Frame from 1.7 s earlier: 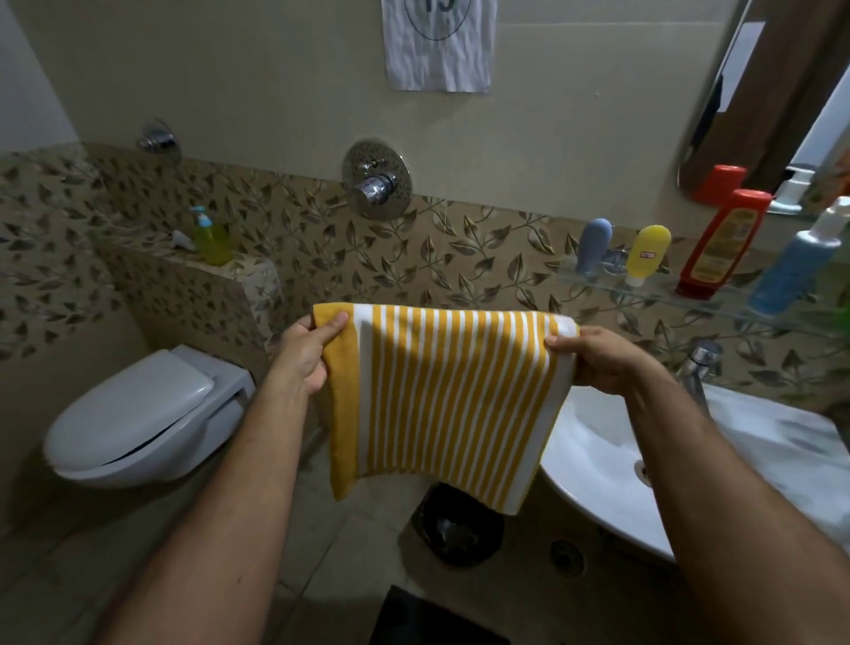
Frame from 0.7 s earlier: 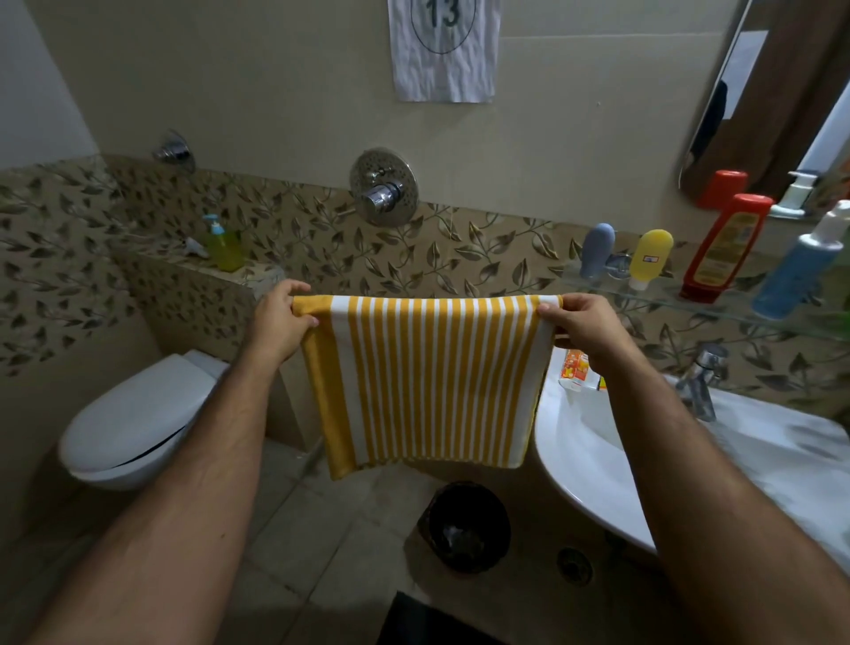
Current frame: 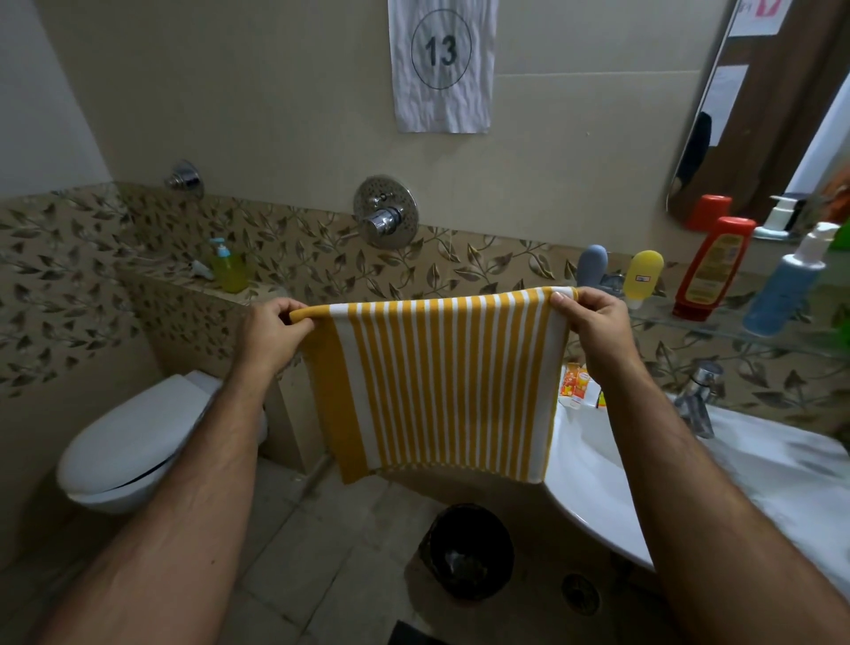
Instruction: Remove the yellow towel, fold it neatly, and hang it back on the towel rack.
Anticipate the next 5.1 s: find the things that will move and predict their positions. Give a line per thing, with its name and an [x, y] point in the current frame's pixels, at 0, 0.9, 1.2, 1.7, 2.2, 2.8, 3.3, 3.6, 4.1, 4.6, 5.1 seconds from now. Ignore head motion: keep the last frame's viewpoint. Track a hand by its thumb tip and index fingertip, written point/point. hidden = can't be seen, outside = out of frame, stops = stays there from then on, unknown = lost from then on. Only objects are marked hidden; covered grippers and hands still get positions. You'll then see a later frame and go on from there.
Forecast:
yellow and white striped towel: [438, 383] [453, 392] [458, 378] [467, 404] [453, 400] [444, 420] [452, 404] [439, 403] [442, 368] [445, 352] [460, 331]
left hand: [314, 319]/[312, 315] [361, 284]/[356, 295] [337, 283]/[346, 297] [361, 376]/[391, 389] [380, 342]/[389, 353] [357, 359]/[365, 368] [354, 377]/[334, 351] [340, 366]/[327, 332] [334, 329]/[302, 311] [332, 320]/[315, 292] [333, 314]/[327, 308]
right hand: [553, 293]/[549, 295] [542, 354]/[534, 339] [541, 312]/[535, 309] [546, 326]/[533, 333] [567, 358]/[540, 367] [544, 363]/[539, 369] [543, 337]/[536, 351] [538, 373]/[539, 362] [549, 314]/[556, 310] [554, 312]/[559, 294] [569, 266]/[573, 269]

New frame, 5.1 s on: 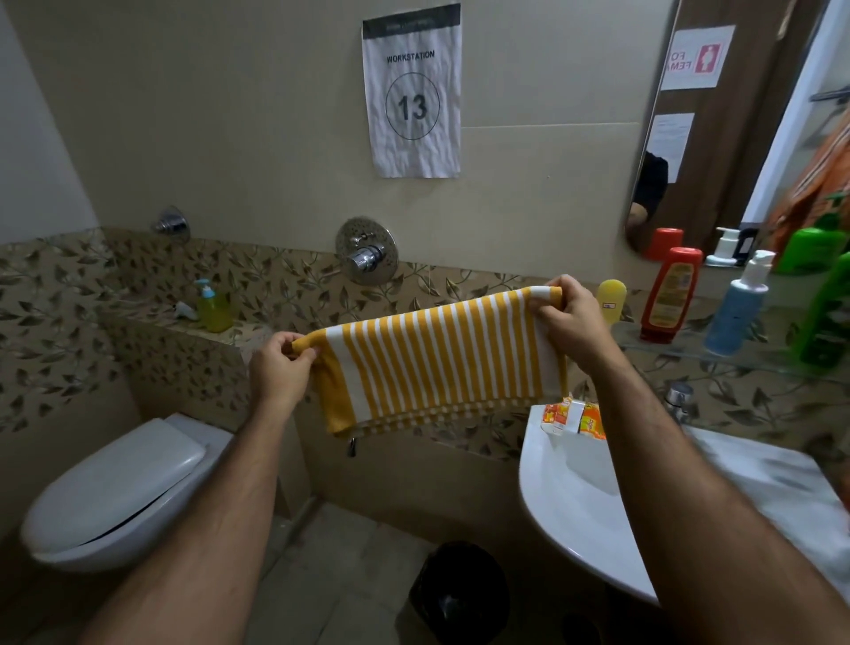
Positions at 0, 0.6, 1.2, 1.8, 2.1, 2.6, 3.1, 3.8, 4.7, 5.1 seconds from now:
yellow and white striped towel: [436, 360] [447, 428] [451, 420] [429, 440] [435, 433] [485, 406] [549, 400] [679, 351] outside outside
left hand: [313, 348]/[307, 343] [397, 386]/[397, 388] [487, 436]/[434, 364] [404, 361]/[410, 357] [398, 345]/[409, 350] [465, 347]/[458, 347] [535, 314]/[532, 318] [666, 298]/[661, 293] outside outside
right hand: [534, 296]/[538, 298] [452, 350]/[456, 340] [470, 353]/[471, 352] [468, 335]/[486, 334] [456, 374]/[455, 357] [502, 314]/[503, 310] [583, 338]/[581, 327] [737, 283]/[744, 278] unknown

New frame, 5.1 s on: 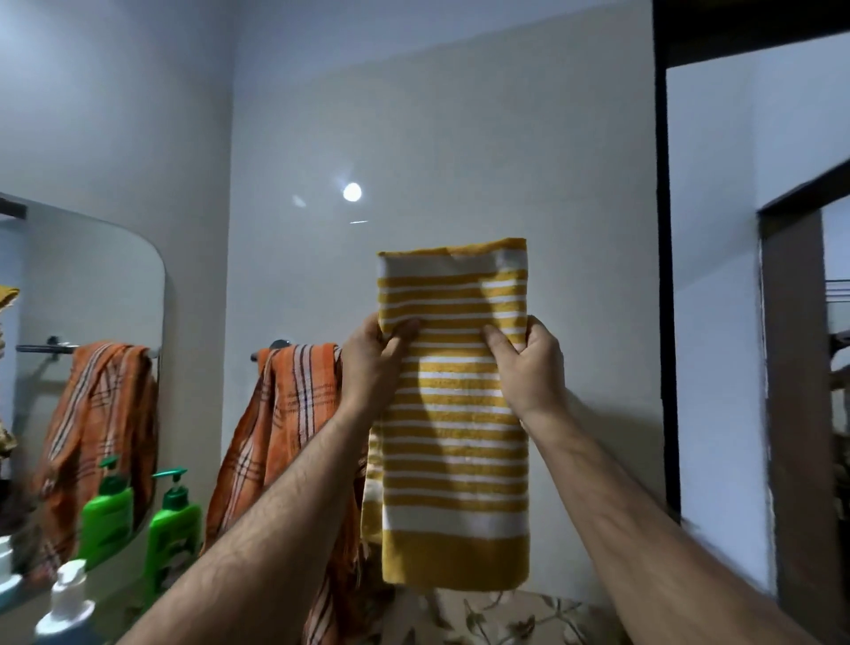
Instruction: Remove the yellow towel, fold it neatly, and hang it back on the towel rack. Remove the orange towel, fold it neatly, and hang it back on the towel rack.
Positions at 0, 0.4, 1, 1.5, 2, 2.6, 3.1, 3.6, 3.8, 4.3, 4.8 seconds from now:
yellow and white striped towel: [453, 415] [447, 365] [443, 390] [442, 416] [439, 414] [435, 412] [455, 410] [427, 408] [441, 419] stops
orange plaid towel: [286, 439] [286, 439] [286, 439] [286, 439] [286, 439] [286, 439] [286, 439] [286, 439] [286, 439] [286, 485] [317, 529]
left hand: [417, 319]/[410, 315] [426, 286]/[422, 290] [436, 305]/[420, 303] [432, 331]/[431, 341] [436, 310]/[435, 367] [407, 368]/[394, 376] [434, 373]/[419, 376] [397, 389]/[381, 372] [353, 394]/[332, 379] [288, 425]/[292, 400] [288, 411]/[319, 446]
right hand: [487, 323]/[493, 327] [483, 286]/[495, 299] [481, 323]/[476, 321] [444, 332]/[461, 349] [425, 365]/[460, 391] [469, 380]/[520, 376] [471, 374]/[501, 385] [465, 376]/[489, 355] [402, 359]/[404, 364] [320, 396]/[359, 382] [312, 410]/[313, 418]

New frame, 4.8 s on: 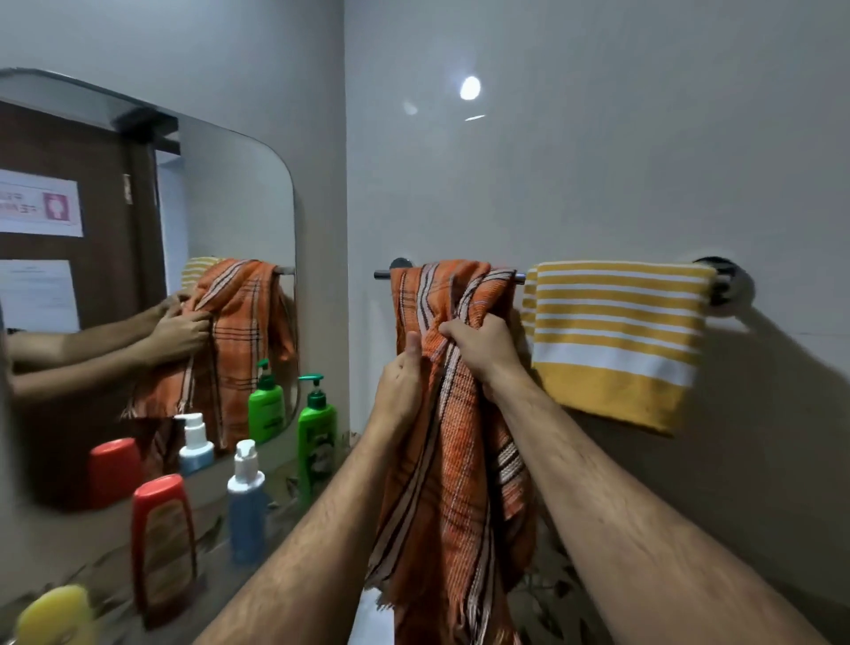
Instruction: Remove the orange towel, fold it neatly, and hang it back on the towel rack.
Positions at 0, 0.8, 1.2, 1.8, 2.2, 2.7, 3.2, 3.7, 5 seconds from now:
orange plaid towel: [452, 446] outside outside hidden hidden outside outside outside outside
left hand: [419, 325]/[448, 364] [406, 536]/[408, 520] outside unknown
right hand: [441, 326]/[441, 335] [426, 508]/[427, 517] outside unknown

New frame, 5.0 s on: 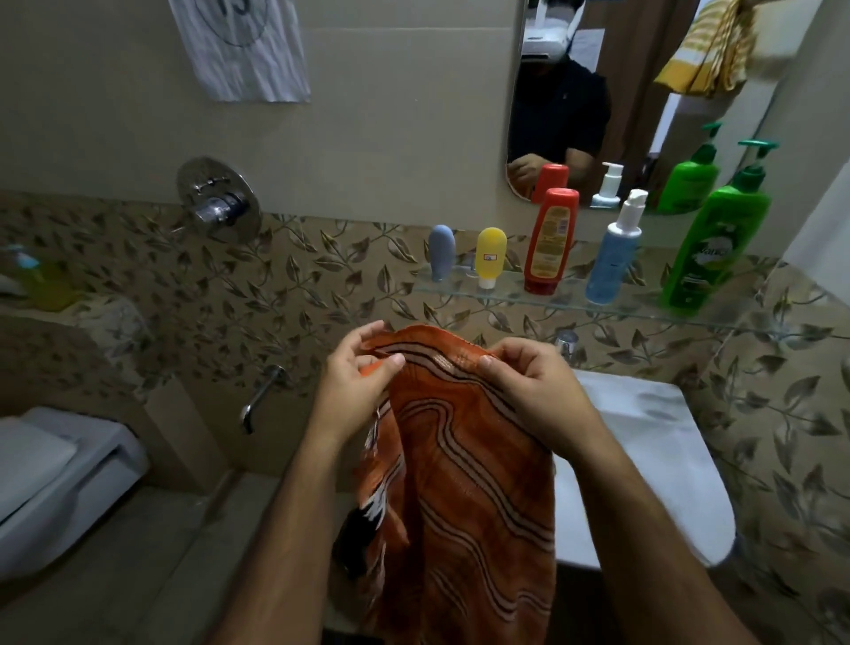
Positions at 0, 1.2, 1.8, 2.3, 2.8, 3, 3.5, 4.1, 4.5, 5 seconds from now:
orange plaid towel: [462, 485] [469, 555] [414, 557] [354, 570] [329, 588] [314, 615] [336, 607] [331, 608] [322, 573] [336, 572]
left hand: [400, 356]/[389, 326] [417, 416]/[412, 381] [383, 427]/[381, 429] [339, 421]/[337, 426] [328, 475]/[327, 431] [342, 491]/[355, 476] [330, 449]/[332, 453] [361, 485]/[361, 486] [337, 440]/[331, 447] [328, 444]/[328, 441]
right hand: [477, 353]/[470, 368] [463, 414]/[465, 423] [431, 478]/[452, 491] [373, 498]/[381, 497] [358, 470]/[354, 482] [341, 489]/[343, 500] [358, 526]/[372, 540] [349, 482]/[361, 497] [345, 535]/[380, 558] [357, 484]/[384, 495]

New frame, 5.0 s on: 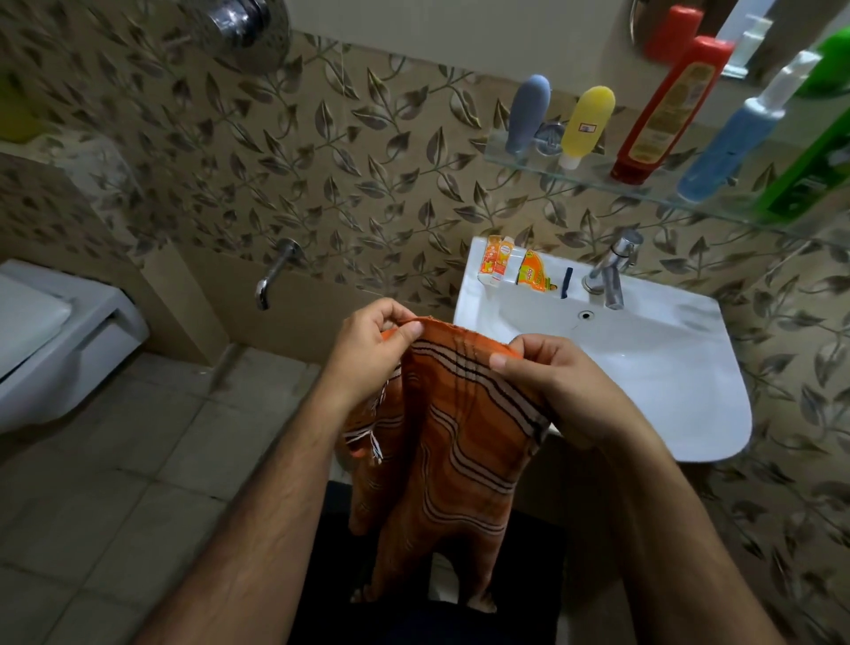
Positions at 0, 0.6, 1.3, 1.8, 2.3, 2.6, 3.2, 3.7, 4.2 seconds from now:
orange plaid towel: [445, 446] [443, 457] [448, 466] [454, 451] [461, 439] [455, 454] [474, 469] [461, 453] [441, 458]
left hand: [419, 323]/[419, 320] [444, 323]/[445, 332] [469, 354]/[476, 310] [460, 334]/[464, 337] [446, 328]/[448, 333] [468, 344]/[481, 307] [466, 327]/[465, 335] [440, 333]/[438, 342] [472, 355]/[490, 341]
right hand: [479, 366]/[501, 378] [460, 367]/[477, 385] [470, 354]/[471, 355] [492, 393]/[518, 400] [513, 374]/[540, 385] [490, 345]/[496, 359] [507, 419]/[492, 432] [501, 409]/[520, 421] [482, 335]/[477, 349]

